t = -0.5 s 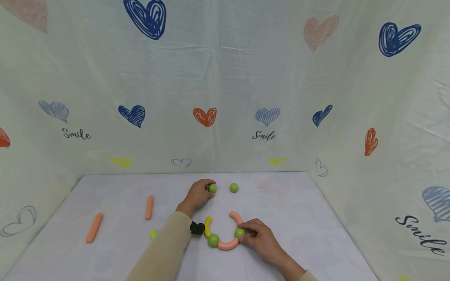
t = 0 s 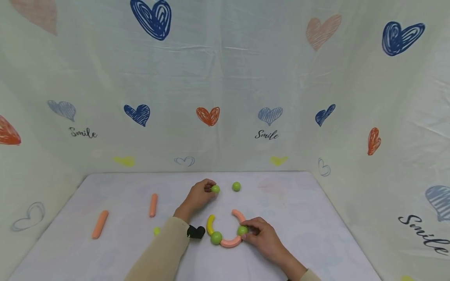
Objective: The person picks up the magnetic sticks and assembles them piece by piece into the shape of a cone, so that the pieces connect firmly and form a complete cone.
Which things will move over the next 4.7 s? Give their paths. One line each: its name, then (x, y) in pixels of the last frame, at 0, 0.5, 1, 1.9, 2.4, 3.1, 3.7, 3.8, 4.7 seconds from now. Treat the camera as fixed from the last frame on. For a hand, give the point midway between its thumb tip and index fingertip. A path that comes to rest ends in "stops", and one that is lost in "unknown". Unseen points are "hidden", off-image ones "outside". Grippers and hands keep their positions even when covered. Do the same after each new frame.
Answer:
green magnetic ball: (215, 190) (217, 201) (218, 211) (219, 212) (222, 214) (222, 215) (221, 214) (220, 213) (215, 216)
left hand: (214, 191) (216, 203) (217, 214) (218, 215) (221, 217) (222, 218) (220, 216) (220, 215) (214, 217)
right hand: (238, 233) (238, 233) (239, 234) (238, 223) stops

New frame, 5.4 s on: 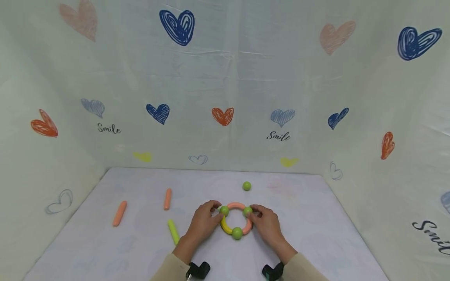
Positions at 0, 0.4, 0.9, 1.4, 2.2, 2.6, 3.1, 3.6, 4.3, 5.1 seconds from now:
straight lime green magnetic stick: (174, 231) (174, 231) (175, 232) (180, 225) (178, 226) (179, 214) (203, 200) (220, 197) (222, 199) (231, 192)
left hand: (219, 213) (192, 218) (176, 231) (175, 227) (173, 230) (175, 219) (201, 205) (217, 201) (219, 207) (208, 204)

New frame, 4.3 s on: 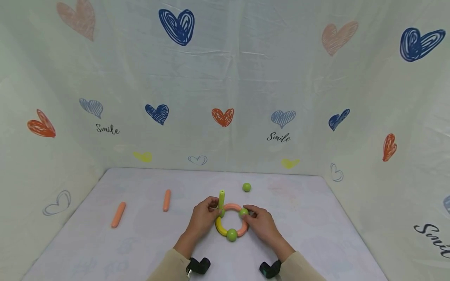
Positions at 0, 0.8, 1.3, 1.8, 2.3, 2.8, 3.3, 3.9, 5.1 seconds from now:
green magnetic ball: (221, 213) (226, 204) (225, 204) (225, 204) (226, 204) (225, 205) (226, 204) (226, 205) (229, 203)
straight lime green magnetic stick: (221, 201) (231, 194) (231, 194) stops
straight pink magnetic stick: (167, 200) (167, 200) (167, 200) (167, 199) (172, 201) (173, 203) (173, 203) (173, 197) (215, 212)
left hand: (218, 208) (208, 205) (166, 193) (164, 199) (165, 201) (169, 203) (167, 205) (167, 200) (214, 212)
right hand: (241, 213) (241, 218) (241, 219) (241, 220) (241, 220) (241, 220) (241, 220) (240, 221) (237, 224)

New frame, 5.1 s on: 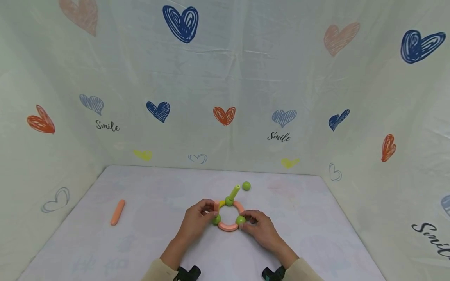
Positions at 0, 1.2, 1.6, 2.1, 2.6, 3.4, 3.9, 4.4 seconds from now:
green magnetic ball: (229, 201) (235, 211) stops
straight lime green magnetic stick: (234, 193) (239, 204) stops
straight pink magnetic stick: (216, 210) (213, 206) (213, 206) (214, 206) (213, 204) (214, 202) stops
left hand: (214, 210) (210, 214) (211, 213) (211, 213) (210, 211) (192, 209) (168, 201) (123, 202)
right hand: (237, 223) (235, 230) (238, 210) (234, 211) (233, 212) (235, 215) stops

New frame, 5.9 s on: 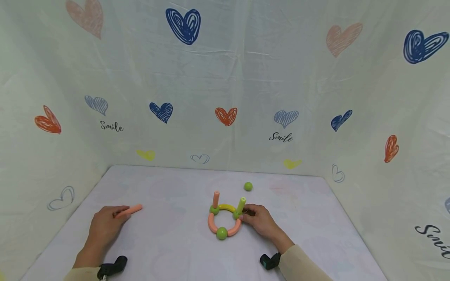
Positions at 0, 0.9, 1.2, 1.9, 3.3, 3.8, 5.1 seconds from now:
green magnetic ball: (237, 215) (237, 215) (237, 216) (236, 216) (233, 227) stops
straight lime green magnetic stick: (241, 205) (240, 206) (240, 206) (239, 207) (235, 217) stops
straight pink magnetic stick: (130, 211) (181, 204) (205, 211) (219, 218) (209, 215) stops
left hand: (121, 212) (178, 206) (204, 214) (216, 224) (207, 223) stops
right hand: (237, 216) (235, 216) (235, 217) (235, 217) (248, 205) (252, 186) (239, 185)

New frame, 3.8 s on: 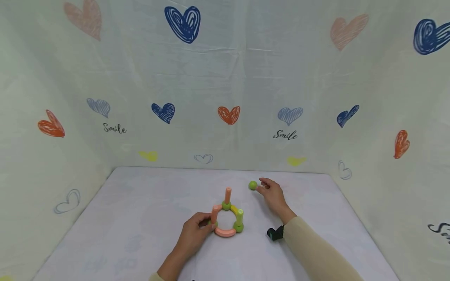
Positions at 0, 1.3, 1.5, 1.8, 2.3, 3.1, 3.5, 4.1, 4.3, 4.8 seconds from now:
green magnetic ball: (253, 186) (247, 182) (245, 181) (241, 180) (231, 183) (228, 188) (228, 191) (225, 195) stops
right hand: (257, 185) (244, 184) (241, 183) (237, 182) (227, 185) (225, 189) (224, 193) (222, 196) stops

